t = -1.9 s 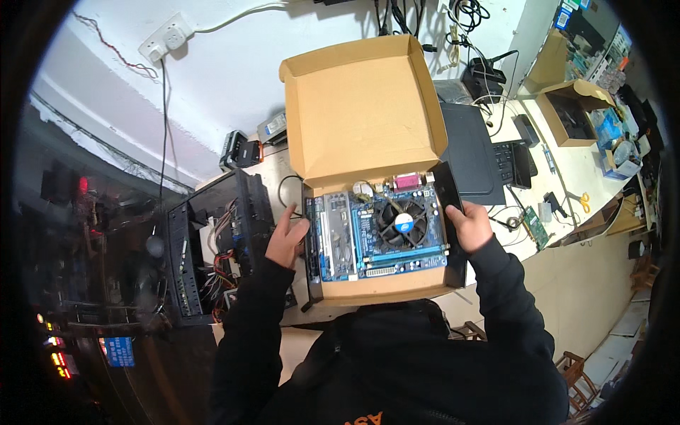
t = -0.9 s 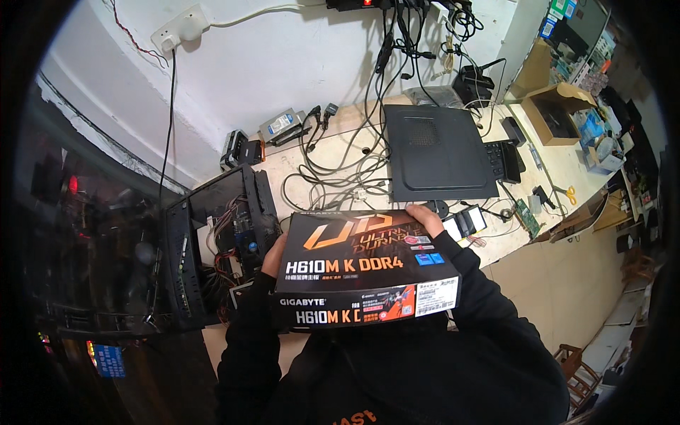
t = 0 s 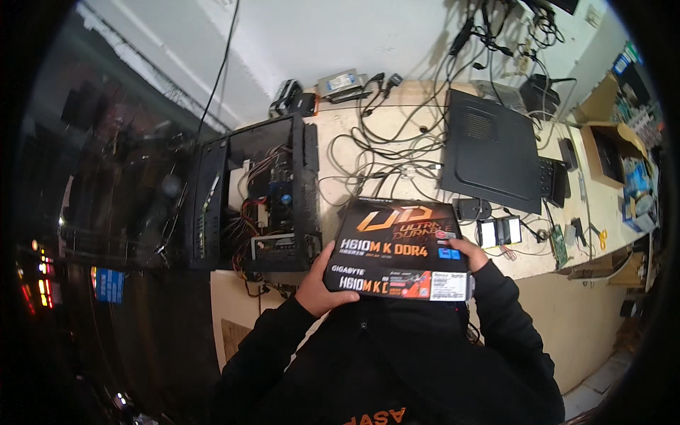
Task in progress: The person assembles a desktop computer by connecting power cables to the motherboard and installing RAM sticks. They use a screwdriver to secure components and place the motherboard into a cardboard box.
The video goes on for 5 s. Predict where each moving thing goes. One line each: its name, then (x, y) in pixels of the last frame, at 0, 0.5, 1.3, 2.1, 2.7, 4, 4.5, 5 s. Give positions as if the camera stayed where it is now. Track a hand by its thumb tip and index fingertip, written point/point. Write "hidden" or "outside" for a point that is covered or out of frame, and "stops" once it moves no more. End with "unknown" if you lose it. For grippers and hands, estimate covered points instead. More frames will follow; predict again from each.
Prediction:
Gigabyte cardboard motherboard box: (398, 250) (416, 226) (418, 222) (416, 205) (408, 217) (415, 188) (405, 192) (405, 192)
left hand: (353, 292)/(334, 247) (343, 245)/(339, 228) (349, 220)/(342, 221) (375, 223)/(360, 180) (354, 223)/(340, 204) (359, 264)/(350, 250) (212, 237)/(199, 230) (206, 209)/(201, 205)
right hand: (451, 239)/(440, 235) (478, 246)/(480, 231) (489, 223)/(494, 211) (488, 204)/(478, 186) (478, 196)/(468, 185) (483, 101)/(494, 105) (490, 178)/(488, 170) (489, 202)/(486, 197)

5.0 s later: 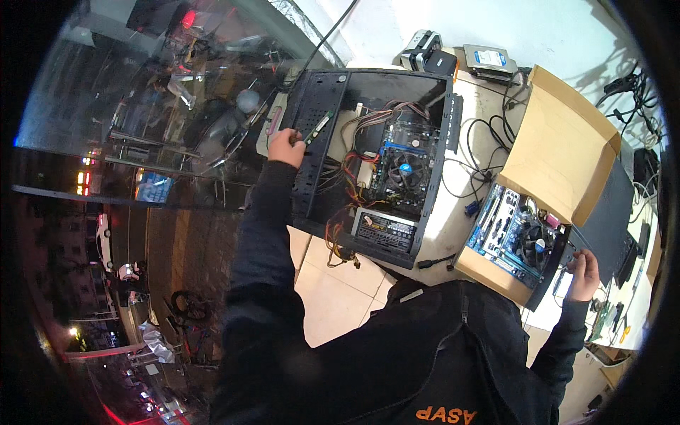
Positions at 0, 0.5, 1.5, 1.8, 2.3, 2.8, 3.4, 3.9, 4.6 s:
green RAM stick: hidden hidden (513, 315) (510, 316) (548, 304) (521, 298) (528, 272) (561, 278) (506, 266)
green RAM stick: (319, 126) (319, 126) (479, 260) (473, 254) (457, 234) (456, 236) (481, 268) (478, 263) (475, 265)
left hand: (297, 143)/(291, 136) (282, 129)/(280, 126) (486, 229)/(497, 259) (487, 237)/(488, 256) (468, 239)/(468, 247) (463, 244)/(464, 249) (477, 269)/(488, 253) (465, 264)/(484, 248) (462, 265)/(480, 249)
right hand: (582, 258)/(581, 249) (569, 284)/(567, 276) (539, 305)/(539, 304) (527, 310)/(519, 311) (547, 302)/(540, 301) (535, 303)/(537, 287) (537, 285)/(542, 274) (553, 288)/(561, 271) (525, 282)/(529, 275)

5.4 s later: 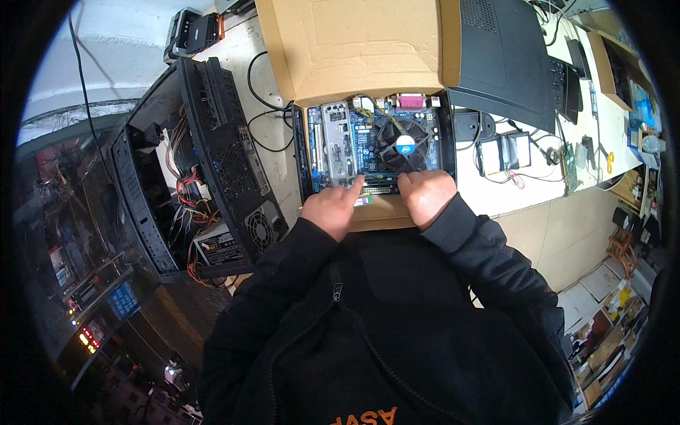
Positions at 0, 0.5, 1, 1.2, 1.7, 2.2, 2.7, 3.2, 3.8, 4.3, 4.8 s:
green RAM stick: (388, 178) (387, 179) (388, 179) (387, 179) (389, 175) (404, 177) stops
green RAM stick: (361, 201) (362, 201) (363, 201) (363, 201) (376, 185) (363, 180) (359, 182) (361, 183) (362, 183) (365, 182) hidden
left hand: (344, 209)/(357, 177) (344, 206)/(357, 178) (345, 207)/(360, 177) (345, 208)/(360, 177) (362, 193)/(365, 175) (365, 180)/(362, 176) (358, 183)/(362, 173) (359, 184)/(364, 173) (360, 185)/(364, 175) (363, 184)/(366, 174) (376, 177)/(356, 178)
right hand: (408, 192)/(411, 189) (409, 192)/(412, 189) (409, 192)/(412, 189) (410, 191)/(412, 188) (407, 186)/(410, 185) (495, 154)/(495, 153) (445, 181)/(442, 170) (445, 181)/(440, 174) (447, 181)/(444, 175) (448, 179)/(443, 170) (431, 173)/(437, 170)

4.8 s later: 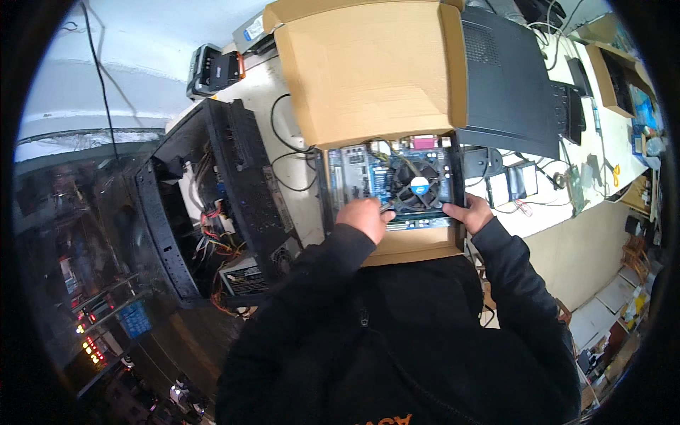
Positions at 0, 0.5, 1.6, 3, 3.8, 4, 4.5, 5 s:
green RAM stick: (418, 214) (420, 213) (417, 209) (429, 242) (415, 208) stops
left hand: (394, 212)/(376, 213) (397, 214)/(377, 214) (385, 217)/(382, 210) (390, 232)/(393, 240) (380, 214)/(381, 207) stops
right hand: (445, 206)/(451, 202) (447, 209)/(450, 203) (445, 203)/(449, 198) (461, 242)/(453, 231) (457, 217)/(450, 206) (456, 218)/(448, 207) (453, 214)/(447, 203) (450, 204)/(457, 201)

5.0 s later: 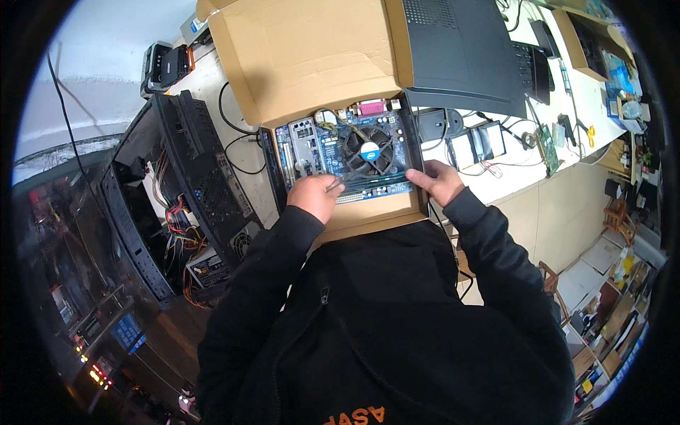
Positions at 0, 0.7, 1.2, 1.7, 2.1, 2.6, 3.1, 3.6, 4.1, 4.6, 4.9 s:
Gigabyte cardboard motherboard box: (336, 134) (336, 134) (336, 134) (336, 134) (337, 125) (348, 162) (350, 169) (359, 163) (360, 164) (355, 159) (354, 160)
green RAM stick: (334, 186) hidden hidden hidden (226, 162) (240, 171) (254, 179) hidden hidden hidden hidden
left hand: (340, 187)/(337, 185) (345, 189)/(329, 190) (351, 190)/(332, 191) (348, 183)/(333, 186) (234, 154)/(248, 158) (243, 153)/(261, 145) (266, 174)/(278, 183) (323, 202)/(319, 213) (328, 209)/(330, 224) (327, 217)/(328, 212) (323, 220)/(321, 211)
right hand: (408, 172)/(418, 169) (397, 176)/(405, 173) (401, 178)/(409, 173) (407, 164)/(421, 158) (393, 45)/(413, 46) (435, 128)/(432, 111) (438, 131)/(435, 134) (427, 171)/(431, 183) (436, 172)/(433, 186) (431, 194)/(427, 184) (431, 201)/(424, 181)

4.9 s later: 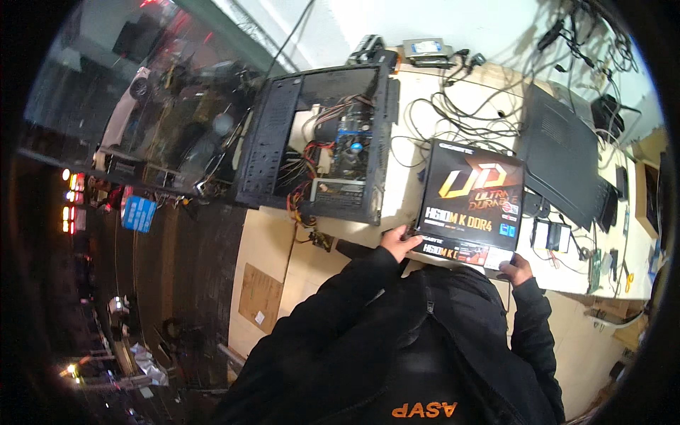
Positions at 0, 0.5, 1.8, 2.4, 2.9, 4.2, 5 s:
Gigabyte cardboard motherboard box: (470, 204) (465, 206) (457, 204) (456, 205) (459, 204) (464, 202) (471, 148)
left hand: (420, 236)/(420, 231) (408, 244)/(411, 232) (402, 217)/(398, 237) (399, 220)/(397, 235) (404, 227)/(401, 238) (414, 217)/(412, 204) (408, 143)/(407, 119)
right hand: (502, 265)/(502, 252) (496, 272)/(501, 247) (492, 266)/(494, 261) (493, 263)/(493, 261) (495, 264)/(496, 256) (500, 245)/(510, 224) (535, 169)/(535, 141)

